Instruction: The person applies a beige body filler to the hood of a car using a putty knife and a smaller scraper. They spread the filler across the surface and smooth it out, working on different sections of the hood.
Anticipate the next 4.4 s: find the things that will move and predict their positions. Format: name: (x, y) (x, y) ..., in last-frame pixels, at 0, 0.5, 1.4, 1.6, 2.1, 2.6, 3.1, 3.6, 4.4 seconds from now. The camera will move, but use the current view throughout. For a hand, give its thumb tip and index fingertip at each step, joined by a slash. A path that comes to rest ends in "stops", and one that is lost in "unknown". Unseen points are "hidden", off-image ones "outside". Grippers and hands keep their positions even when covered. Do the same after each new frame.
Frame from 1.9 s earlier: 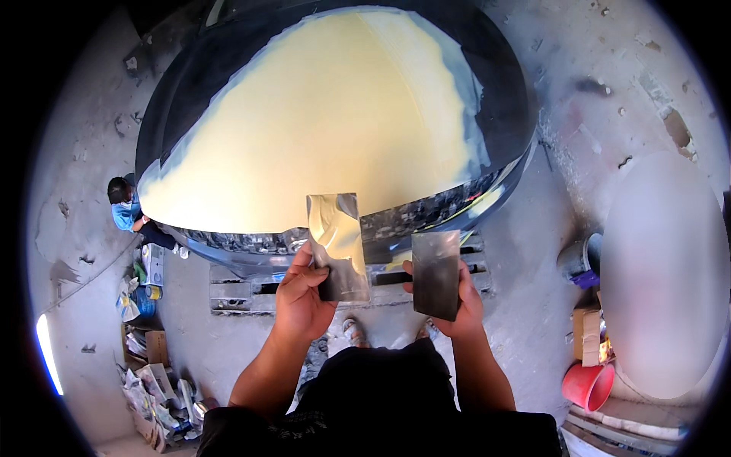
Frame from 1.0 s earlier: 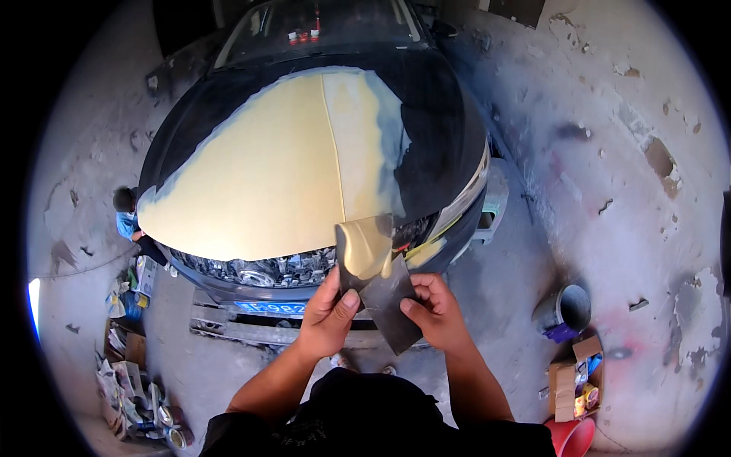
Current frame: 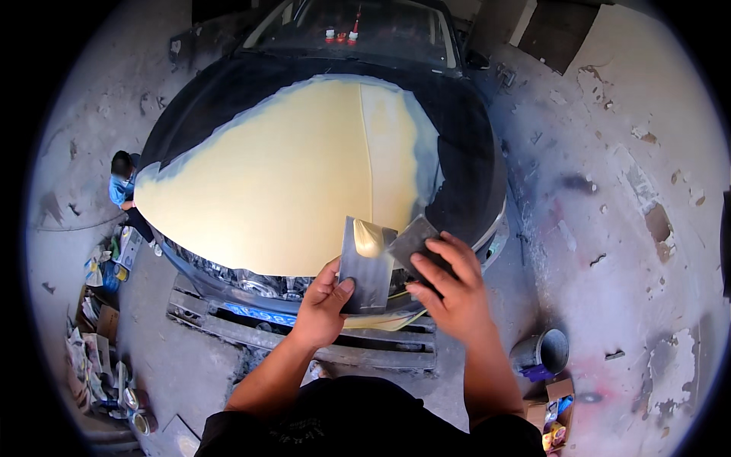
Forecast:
wide shiny metal putty knife: (367, 265) (281, 206) (256, 227) (255, 231) (256, 227) (257, 223) (263, 212) (264, 207) (260, 203)
smaller dark scraper: (421, 251) (431, 183) (373, 80) (366, 81) (362, 86) (364, 102) (368, 129) (376, 174) (380, 254)
left hand: (352, 282)/(357, 255) (272, 222)/(269, 202) (250, 238)/(240, 227) (249, 242)/(238, 232) (249, 237)/(240, 228) (250, 235)/(244, 223) (254, 228)/(248, 212) (255, 223)/(252, 207) (250, 219)/(248, 203)
right hand: (416, 286)/(419, 260) (431, 199)/(437, 177) (378, 82)/(379, 82) (371, 82)/(374, 83) (366, 86)/(370, 86) (372, 103)/(369, 105) (374, 134)/(376, 137) (383, 181)/(378, 171) (383, 276)/(380, 248)

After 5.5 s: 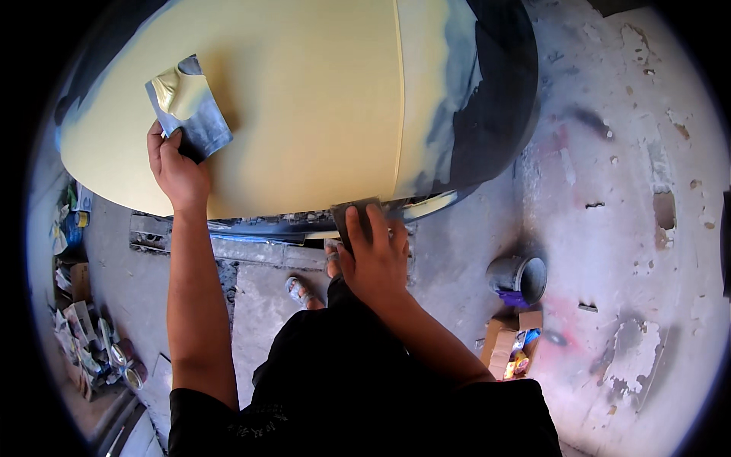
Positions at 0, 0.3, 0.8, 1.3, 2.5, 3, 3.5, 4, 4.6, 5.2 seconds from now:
wide shiny metal putty knife: (188, 109) (188, 108) (186, 108) (185, 108) (222, 250) (217, 251) (219, 247) (216, 251) (223, 255) (227, 253)
smaller dark scraper: (356, 224) (359, 232) (383, 214) (394, 218) (367, 211) (410, 196) (327, 227) (340, 208) (364, 211) (366, 220)
left hand: (173, 136)/(171, 112) (173, 135)/(173, 112) (172, 134)/(169, 111) (170, 135)/(170, 112) (207, 278)/(207, 238) (201, 278)/(202, 241) (201, 275)/(202, 238) (201, 277)/(200, 241) (208, 281)/(208, 244) (210, 279)/(212, 245)
right hand: (348, 250)/(354, 212) (345, 256)/(357, 222) (374, 242)/(381, 208) (387, 247)/(393, 212) (345, 233)/(366, 196) (386, 213)/(410, 180) (316, 252)/(327, 212) (325, 235)/(336, 193) (344, 233)/(362, 197) (348, 241)/(368, 206)

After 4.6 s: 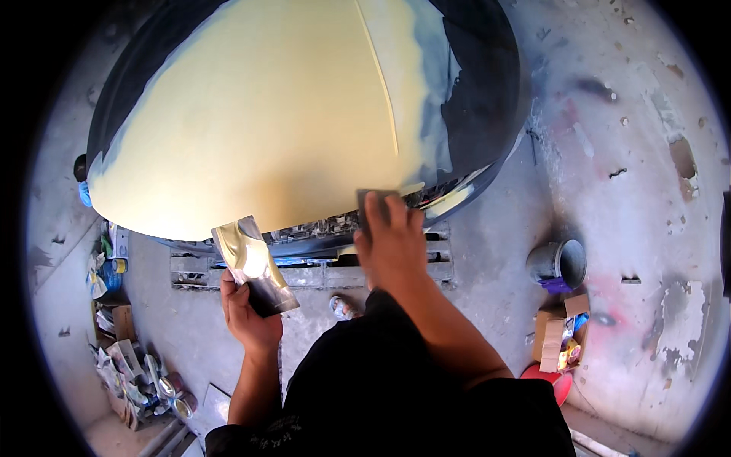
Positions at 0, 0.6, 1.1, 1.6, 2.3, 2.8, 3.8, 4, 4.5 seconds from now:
wide shiny metal putty knife: (255, 266) (258, 264) (262, 261) (300, 247) (288, 251) (293, 249) (272, 267) (267, 269) (265, 266)
smaller dark scraper: (377, 211) (381, 219) (408, 213) (361, 282) (395, 221) (379, 261) (401, 216) (390, 216) (359, 230)
left hand: (243, 291)/(240, 259) (245, 288)/(244, 259) (247, 283)/(246, 254) (284, 268)/(288, 237) (275, 276)/(272, 244) (277, 275)/(277, 240) (258, 289)/(258, 259) (255, 292)/(254, 261) (251, 290)/(252, 256)
right hand: (363, 234)/(373, 198) (369, 241)/(381, 206) (394, 232)/(405, 200) (361, 317)/(352, 278) (382, 240)/(398, 208) (379, 282)/(385, 245) (378, 232)/(403, 204) (364, 233)/(387, 204) (341, 248)/(362, 219)

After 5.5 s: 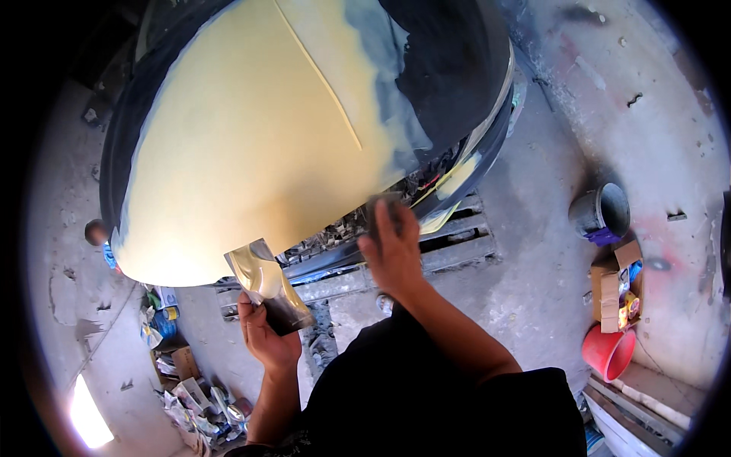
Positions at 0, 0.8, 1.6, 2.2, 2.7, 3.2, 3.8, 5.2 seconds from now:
wide shiny metal putty knife: (268, 287) (284, 258) (317, 199) (362, 222) (298, 243) (219, 222) (181, 222) (188, 237)
smaller dark scraper: (384, 217) (442, 209) (482, 212) (420, 164) (336, 148) (301, 194) outside (272, 1)
left hand: (259, 312)/(254, 283) (279, 291)/(266, 253) (336, 256)/(299, 206) (347, 256)/(342, 209) (278, 277)/(271, 235) (226, 273)/(197, 245) (182, 239)/(173, 229) (192, 255)/(180, 249)
right hand: (363, 244)/(378, 207) (447, 215)/(439, 183) (491, 212)/(470, 179) (450, 165)/(423, 93) (378, 198)/(334, 156) (330, 231)/(302, 195) outside outside/(280, 2)

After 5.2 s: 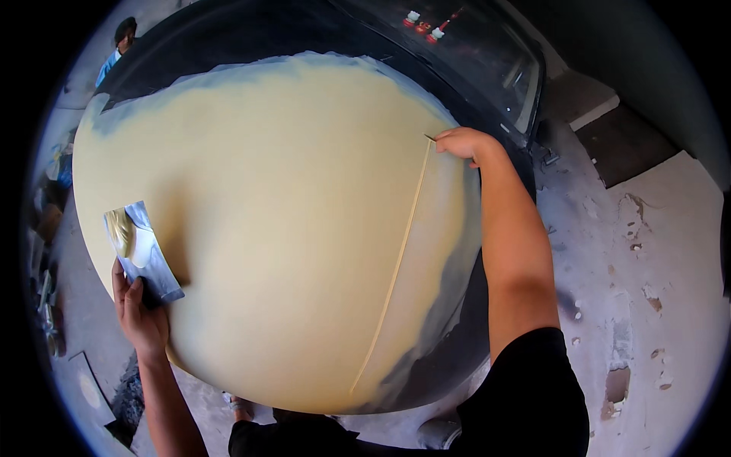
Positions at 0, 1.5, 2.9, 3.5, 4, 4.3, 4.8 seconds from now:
wide shiny metal putty knife: (143, 254) (154, 231) (153, 222) (255, 404) (162, 309) (141, 268) (142, 284)
smaller dark scraper: (432, 139) (375, 330) (331, 416) outside (403, 286) (479, 150) (450, 130)
left hand: (135, 285)/(127, 250) (142, 256)/(142, 226) (140, 245)/(142, 217) (230, 415)/(237, 380) (147, 345)/(146, 295) (133, 295)/(132, 259) (136, 309)/(126, 272)
right hand: (440, 152)/(432, 145) (377, 356)/(384, 322) (318, 433)/(331, 413) outside (388, 318)/(409, 282) (475, 161)/(484, 151) (441, 114)/(441, 114)

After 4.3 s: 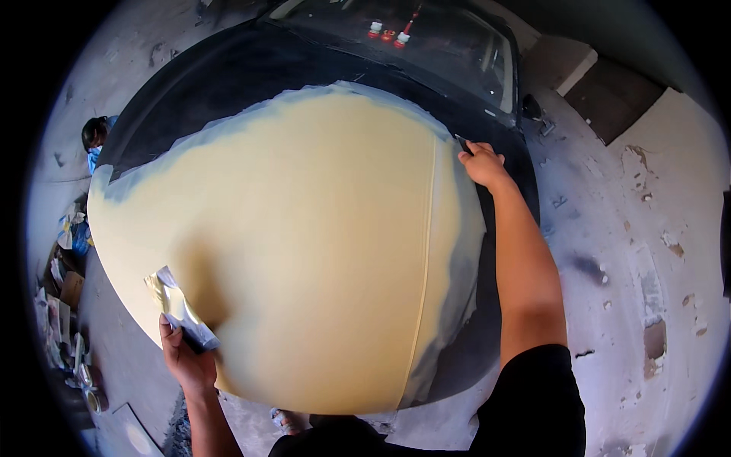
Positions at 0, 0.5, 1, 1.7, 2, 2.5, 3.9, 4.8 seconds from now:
wide shiny metal putty knife: (182, 310) (183, 323) (185, 318) (196, 298) (195, 291) (194, 285) outside outside
smaller dark scraper: (463, 144) (432, 132) (403, 122) (403, 210) (391, 282) (376, 393) outside outside
left hand: (177, 333)/(171, 303) (182, 345)/(167, 316) (183, 340)/(170, 308) (189, 324)/(180, 294) (187, 314)/(180, 287) (184, 307)/(182, 279) outside/(334, 456) outside
right hand: (461, 155)/(468, 143) (421, 118)/(423, 117) (408, 129)/(406, 124) (406, 226)/(405, 207) (395, 305)/(398, 277) (370, 414)/(372, 391) outside/(371, 450) outside

